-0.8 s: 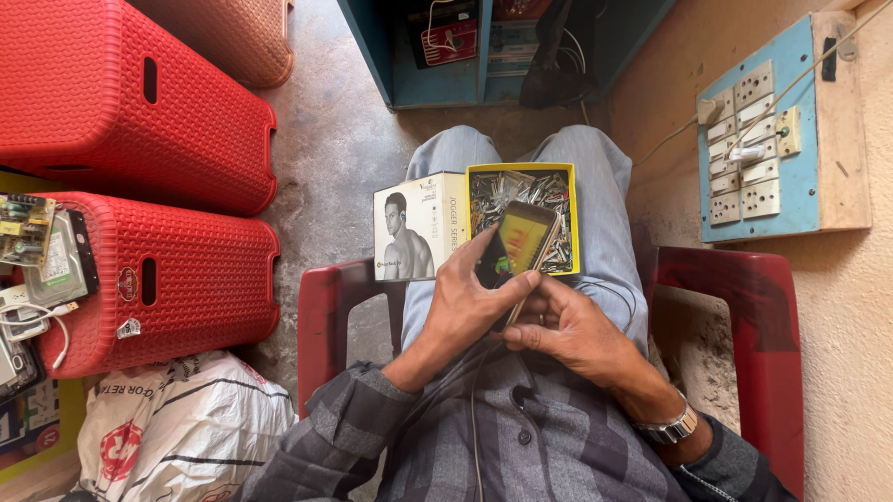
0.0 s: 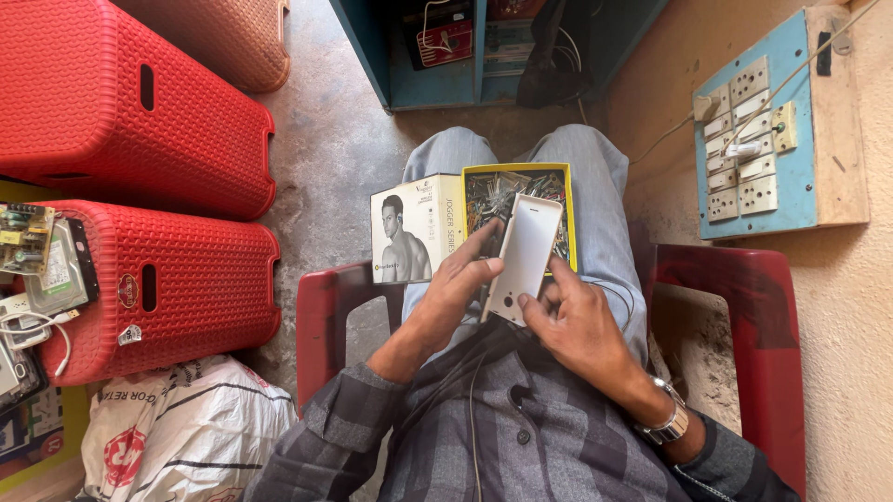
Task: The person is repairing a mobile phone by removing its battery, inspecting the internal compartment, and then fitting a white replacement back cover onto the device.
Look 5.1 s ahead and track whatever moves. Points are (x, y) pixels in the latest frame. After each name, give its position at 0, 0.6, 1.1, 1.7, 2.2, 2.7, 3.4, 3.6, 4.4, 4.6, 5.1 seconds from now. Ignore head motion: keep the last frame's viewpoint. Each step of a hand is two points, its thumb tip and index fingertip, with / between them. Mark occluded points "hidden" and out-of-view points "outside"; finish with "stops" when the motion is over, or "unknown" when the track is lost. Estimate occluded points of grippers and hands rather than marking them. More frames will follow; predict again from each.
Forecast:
mobile phone: (491, 265) (485, 252) (486, 242) (526, 227) (535, 191) (516, 195) (512, 194) (513, 193) (519, 190) stops
white phone back cover: (523, 259) (545, 251) (607, 228) (614, 209) (570, 208) (555, 207) (556, 213) (563, 202) (565, 277) (565, 290) (568, 300)
left hand: (493, 263)/(498, 227) (466, 255)/(498, 237) (483, 239)/(475, 221) (518, 235)/(510, 196) (520, 214)/(516, 181) (525, 216)/(519, 199) (523, 217)/(520, 202) (518, 222)/(516, 201) (529, 256)/(534, 221) (532, 262)/(537, 225) (523, 273)/(533, 239)
right hand: (523, 301)/(528, 262) (552, 288)/(571, 228) (605, 263)/(619, 217) (616, 247)/(627, 207) (579, 238)/(598, 194) (558, 239)/(585, 181) (549, 244)/(581, 187) (557, 247)/(587, 194) (574, 268)/(568, 242) (552, 279)/(549, 261) (546, 277)/(541, 257)

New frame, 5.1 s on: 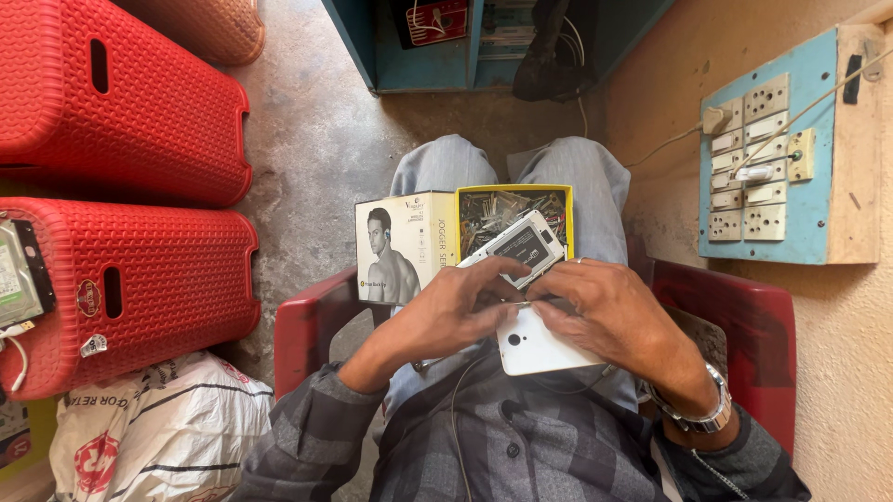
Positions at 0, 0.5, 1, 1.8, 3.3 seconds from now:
white phone back cover: (558, 339) (553, 342) (551, 334) (559, 334) (534, 275)
left hand: (513, 310)/(524, 272) (507, 305)/(519, 288) (511, 296)/(517, 279) (502, 299)/(514, 282) (502, 249)/(490, 249)
right hand: (536, 312)/(532, 290) (531, 313)/(532, 292) (528, 305)/(533, 283) (531, 300)/(529, 292) (538, 251)/(536, 235)

